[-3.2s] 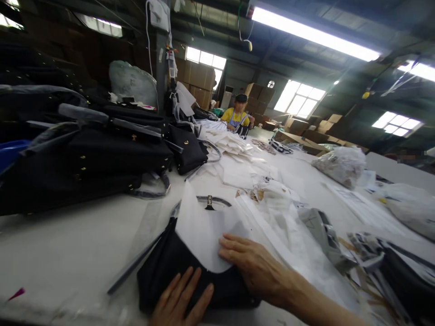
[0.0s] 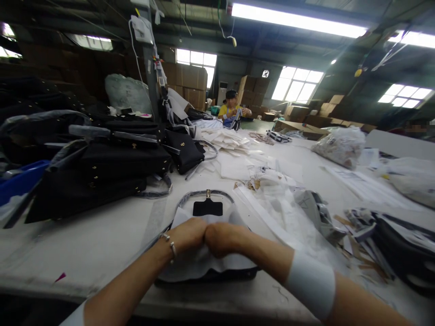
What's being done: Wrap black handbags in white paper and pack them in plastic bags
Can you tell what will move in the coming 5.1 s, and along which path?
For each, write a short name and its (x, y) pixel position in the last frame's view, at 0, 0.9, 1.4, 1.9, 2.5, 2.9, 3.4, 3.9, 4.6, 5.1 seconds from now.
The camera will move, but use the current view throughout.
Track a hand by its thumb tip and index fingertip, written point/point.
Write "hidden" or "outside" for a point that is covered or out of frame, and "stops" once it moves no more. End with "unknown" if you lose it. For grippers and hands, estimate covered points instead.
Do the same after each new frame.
white wrapping paper sheet: (206, 254) (208, 254) (210, 254) (210, 254) (205, 265) (204, 263) (202, 264) (195, 255) (199, 252) (200, 247)
left hand: (201, 236)/(204, 242) (200, 222)/(199, 228) (201, 218)/(200, 224) (200, 220)/(201, 224) (184, 220)/(191, 217) (185, 219)/(192, 218) (187, 218)/(194, 217) (207, 279)/(216, 272) (194, 273)/(214, 258) unknown

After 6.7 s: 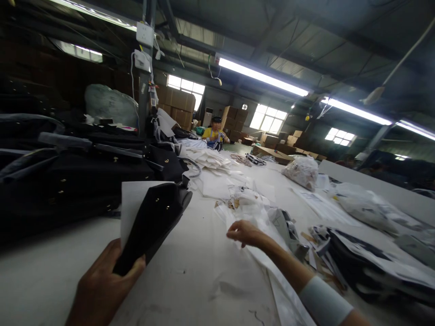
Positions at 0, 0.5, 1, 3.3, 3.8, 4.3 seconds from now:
black handbag: (155, 222) (164, 226) (184, 231) (202, 223) stops
white wrapping paper sheet: (133, 206) (147, 207) (170, 211) hidden hidden (188, 247)
long thin white paper strip: (235, 237) (219, 261) (217, 254) hidden hidden hidden
white rectangular foam pad: hidden hidden hidden hidden (223, 167) (201, 258)
left hand: (137, 253)/(134, 249) (142, 257)/(144, 251) (160, 252)/(166, 237) unknown
right hand: (231, 236)/(231, 238) (198, 258)/(205, 236) outside/(194, 318) (205, 175)/(207, 174) (217, 172)/(217, 170) (227, 230)/(225, 231)

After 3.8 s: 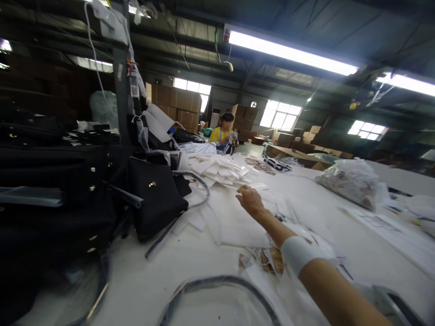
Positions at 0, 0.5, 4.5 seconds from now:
right hand: (237, 196)/(237, 193) outside unknown

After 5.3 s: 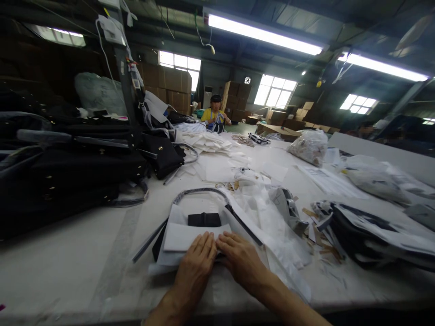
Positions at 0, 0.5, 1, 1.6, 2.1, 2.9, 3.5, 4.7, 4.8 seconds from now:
long thin white paper strip: (221, 285) (214, 206) (209, 200) (215, 237) (219, 269) (222, 282) (221, 278) (222, 292) (222, 291)
left hand: (209, 253)/(216, 242) (207, 256)/(217, 240) (209, 256)/(217, 240) (203, 256)/(213, 239) (208, 256)/(220, 241) (217, 263)/(223, 252) (213, 263)/(224, 257) (218, 257)/(222, 257) (217, 257)/(222, 257)
right hand: (222, 251)/(214, 244) (210, 203)/(213, 203) (207, 199)/(210, 200) (227, 241)/(218, 242) (223, 257)/(216, 258) (231, 279)/(221, 268) (235, 284)/(225, 288) (234, 309)/(227, 317) (233, 311)/(227, 320)

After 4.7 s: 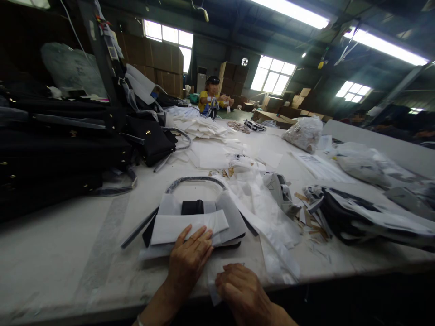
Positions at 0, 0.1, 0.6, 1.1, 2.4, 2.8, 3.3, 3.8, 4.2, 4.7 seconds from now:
white rectangular foam pad: (190, 226) (190, 227) (188, 230) (188, 226) (175, 231) (175, 227) (174, 229) (175, 226) (175, 231) (175, 232)
left hand: (211, 244)/(215, 243) (210, 244)/(215, 243) (208, 245)/(214, 243) (192, 243)/(208, 227) (176, 249)/(192, 233) (194, 250)/(198, 242) (196, 244)/(203, 239) (202, 241)/(216, 229) (200, 255)/(212, 241) (199, 255)/(215, 243)
right hand: (227, 293)/(220, 300) (226, 294)/(219, 302) (218, 253)/(209, 240) (215, 237)/(210, 231) (212, 239)/(207, 241) (213, 240)/(208, 242) (211, 240)/(207, 241) (215, 249)/(205, 245) (219, 262)/(210, 250) (225, 291)/(214, 288)

